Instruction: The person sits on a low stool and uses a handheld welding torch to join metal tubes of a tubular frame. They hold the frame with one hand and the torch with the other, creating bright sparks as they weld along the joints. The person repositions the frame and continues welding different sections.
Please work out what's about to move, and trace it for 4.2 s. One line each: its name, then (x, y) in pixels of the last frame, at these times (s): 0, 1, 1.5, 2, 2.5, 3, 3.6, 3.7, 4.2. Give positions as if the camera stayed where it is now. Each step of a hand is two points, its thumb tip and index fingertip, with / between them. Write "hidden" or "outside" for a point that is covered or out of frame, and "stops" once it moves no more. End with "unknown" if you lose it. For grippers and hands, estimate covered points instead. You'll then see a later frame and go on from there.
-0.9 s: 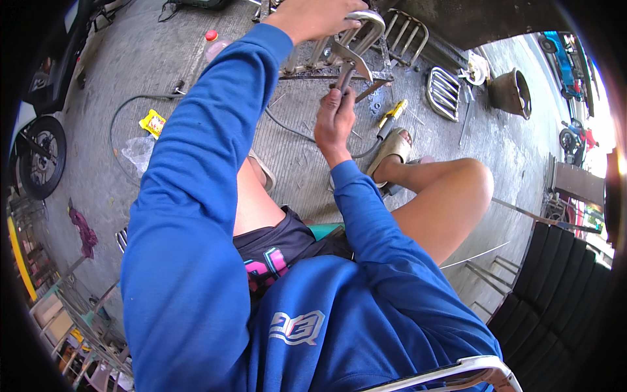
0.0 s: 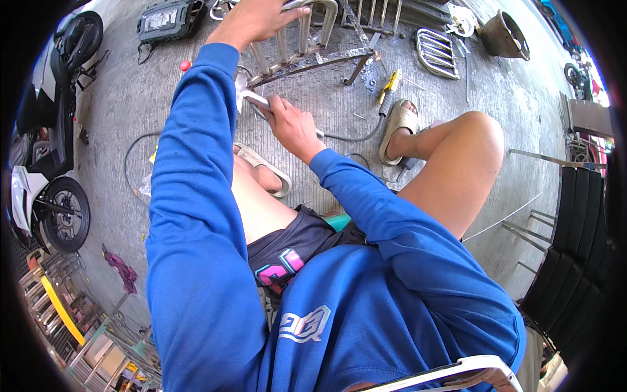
metal chipping hammer: (259, 100) (285, 86) (286, 87) (283, 87) (277, 79) (288, 79) (304, 70) stops
left hand: (306, 12)/outside (308, 8)/outside (295, 6)/outside (290, 6)/outside (291, 6)/outside (297, 7)/outside stops
right hand: (270, 108)/(279, 102) (280, 99)/(288, 99) (282, 98)/(289, 98) (279, 95)/(287, 100) (282, 94)/(291, 90) (286, 87)/(294, 87) (295, 81)/(305, 80) (293, 78)/(304, 77) (300, 76)/(311, 75)

